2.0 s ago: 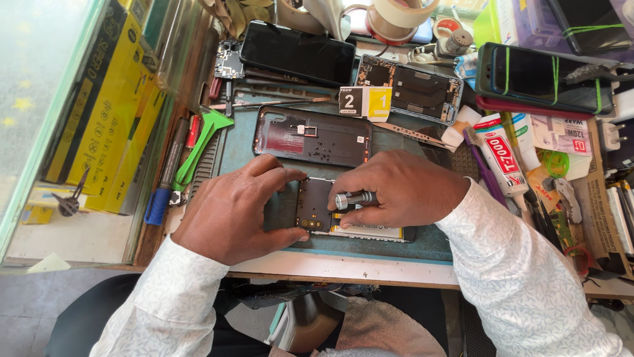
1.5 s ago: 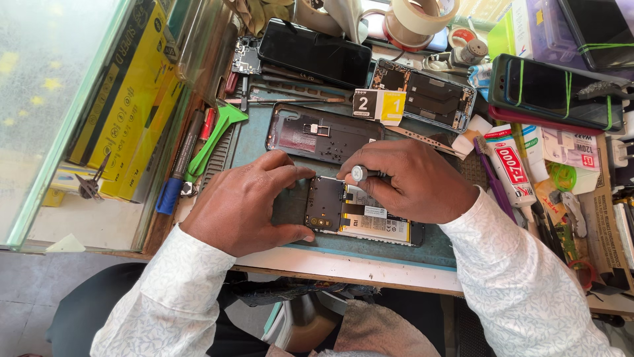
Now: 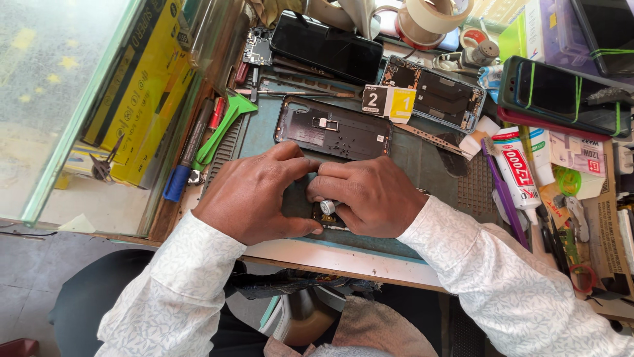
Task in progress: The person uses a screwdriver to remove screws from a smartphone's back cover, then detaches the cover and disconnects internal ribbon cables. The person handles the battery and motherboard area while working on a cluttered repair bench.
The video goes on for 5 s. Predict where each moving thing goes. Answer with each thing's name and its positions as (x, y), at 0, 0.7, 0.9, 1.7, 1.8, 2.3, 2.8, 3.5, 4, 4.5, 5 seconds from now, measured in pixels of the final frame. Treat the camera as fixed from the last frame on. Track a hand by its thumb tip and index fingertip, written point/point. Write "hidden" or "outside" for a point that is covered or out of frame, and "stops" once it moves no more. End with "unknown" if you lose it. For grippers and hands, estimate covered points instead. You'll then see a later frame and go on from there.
grey precision screwdriver: (329, 207) (344, 193) (379, 169) (377, 174) (380, 173) (380, 174) (380, 175) (378, 172) (372, 174) (375, 172) (390, 161)
black motherboard cover plate: (325, 216) (333, 205) (339, 195) (336, 195) (336, 195) (339, 192) (324, 167) (312, 159) (314, 158) (313, 161) (291, 124)
left hand: (312, 237)/(318, 163) (329, 235)/(312, 167) (332, 231)/(318, 166) (331, 233)/(326, 162) (331, 232)/(326, 163) (338, 223)/(331, 163) (322, 199)/(313, 141) (317, 188)/(296, 130) (315, 189)/(297, 133) (314, 193)/(298, 130) (292, 156)/(275, 94)
right hand: (339, 203)/(318, 197) (332, 193)/(318, 180) (350, 166)/(341, 151) (367, 187)/(350, 170) (366, 189)/(354, 172) (364, 191)/(357, 178) (356, 199)/(357, 176) (356, 188)/(357, 173) (354, 192)/(356, 175) (356, 185)/(355, 171) (363, 166)/(367, 152)

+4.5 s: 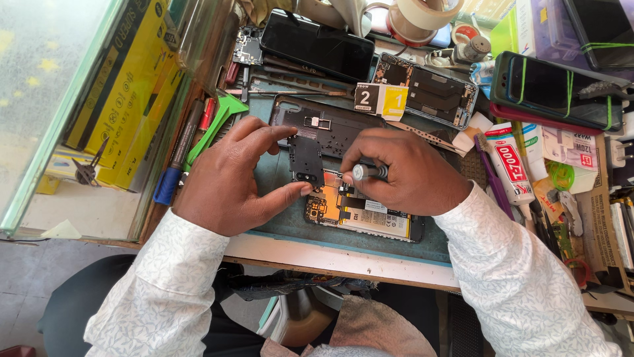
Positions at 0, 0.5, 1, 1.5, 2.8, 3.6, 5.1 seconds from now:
grey precision screwdriver: (369, 172) (383, 161) (386, 155) (381, 162) (452, 166) (415, 220) (412, 213)
black motherboard cover plate: (305, 161) (283, 124) (281, 123) (284, 122) stops
left hand: (307, 194)/(290, 130) (284, 156)/(267, 93) (275, 150)/(270, 90) (279, 150)/(268, 86) (332, 248)/(344, 175) (316, 227)/(342, 159) (315, 225)/(335, 170)
right hand: (349, 184)/(348, 170) (356, 166)/(360, 151) (359, 158)/(366, 145) (362, 167)/(358, 149) (429, 169)/(423, 153) (418, 235)/(399, 214) (421, 232)/(398, 213)

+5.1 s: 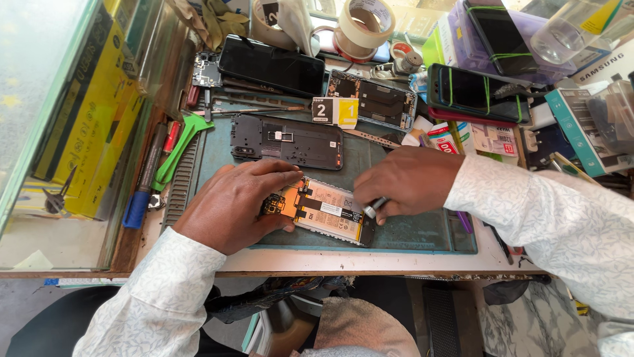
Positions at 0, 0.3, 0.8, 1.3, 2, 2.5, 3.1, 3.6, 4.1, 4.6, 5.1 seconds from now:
grey precision screwdriver: (374, 207) (406, 179) (400, 201) (400, 201) (400, 201) (400, 201) (400, 201) (400, 201) (400, 201) (400, 201) (396, 191)
T-7000 glue tube: (444, 142) (444, 142) (444, 142) (444, 142) (444, 142) (444, 142) (444, 142) (487, 144) (473, 154) (461, 156) (461, 156)
left hand: (287, 230)/(299, 176) (291, 237)/(302, 169) (294, 233)/(305, 174) (334, 246)/(329, 177) (335, 241)/(329, 182) (334, 239)/(328, 183) (334, 242)/(330, 183) (334, 240)/(328, 183) (334, 239)/(326, 184) (330, 240)/(325, 186) (326, 239)/(322, 186)
right hand: (384, 223)/(362, 209) (401, 192)/(394, 170) (432, 179)/(436, 167) (510, 215)/(517, 201) (538, 222)/(548, 211) (520, 234)/(529, 221) (488, 213)/(506, 205) (500, 167)/(523, 159) (469, 186)/(491, 180) (426, 209)/(421, 190) (414, 196)/(411, 172)

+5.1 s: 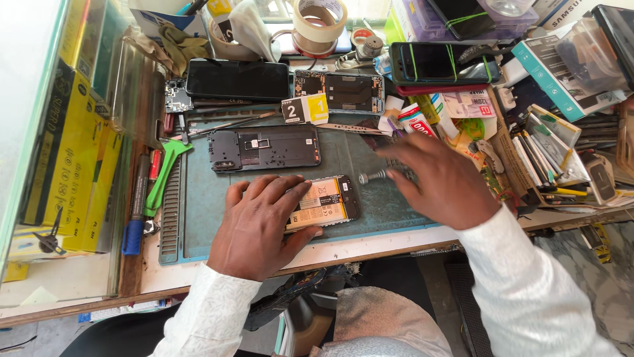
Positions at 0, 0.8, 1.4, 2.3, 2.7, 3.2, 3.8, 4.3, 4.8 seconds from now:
grey precision screwdriver: (378, 176) (381, 162) (382, 151) stops
thin metal spudger: (232, 125) (225, 127) (296, 164) (431, 234) (429, 235) (399, 248) (395, 250) (428, 242) (405, 251)
left hand: (316, 232)/(303, 184) (316, 238)/(303, 183) (317, 237)/(302, 184) (321, 234)/(307, 184) (350, 234)/(333, 173) stops
right hand: (391, 176)/(384, 155) (256, 109)/(263, 106) (353, 82)/(370, 77) (381, 232)/(382, 223) (378, 232)/(379, 221) (368, 237)/(380, 232) (370, 235)/(372, 232) (372, 235)/(379, 231) (367, 238)/(371, 233)

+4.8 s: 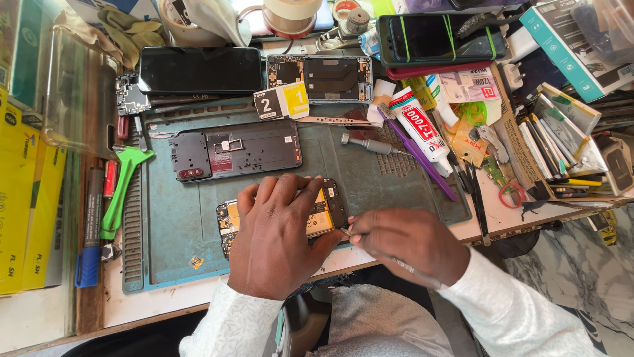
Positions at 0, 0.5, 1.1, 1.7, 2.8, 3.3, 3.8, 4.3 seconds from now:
grey precision screwdriver: (371, 145) (371, 145) (371, 145) (366, 136) (364, 166) (362, 166) (350, 177) (352, 177)
thin metal spudger: (401, 264) (407, 291) (410, 189) (372, 183) stops
right hand: (359, 247)/(362, 243) (363, 257)/(360, 247) (390, 196)/(423, 207) (377, 147)/(371, 132) (356, 185)/(356, 138) (357, 183)/(355, 140) (362, 185)/(342, 145) (369, 183)/(347, 143)

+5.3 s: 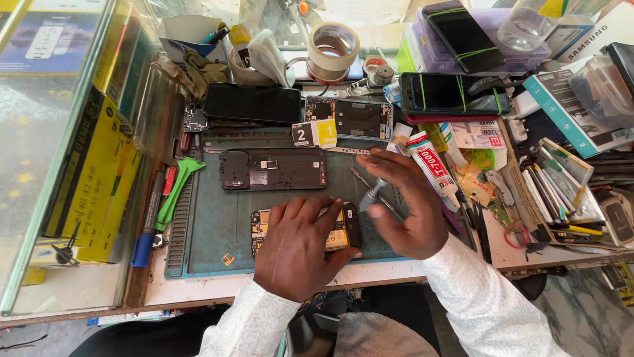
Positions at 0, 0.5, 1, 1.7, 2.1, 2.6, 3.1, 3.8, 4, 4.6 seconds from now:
grey precision screwdriver: (372, 194) (372, 193) (371, 195) (377, 190) (385, 188) (396, 180) (575, 153) (405, 189) (408, 195) (412, 199)
left hand: (356, 255)/(337, 199) (355, 256)/(336, 200) (355, 256)/(337, 200) (356, 257)/(335, 203) (359, 255)/(339, 202) (341, 223)/(339, 219) (280, 184)/(277, 179) (351, 251)/(336, 204) (358, 256)/(346, 203) (355, 248)/(345, 200)
right hand: (373, 205)/(370, 167) (369, 200)/(369, 165) (387, 198)/(367, 163) (373, 203)/(378, 158) (382, 200)/(395, 151) (399, 190)/(417, 147) (594, 152)/(625, 134) (396, 203)/(394, 169) (400, 207)/(397, 172) (514, 188)/(519, 164)

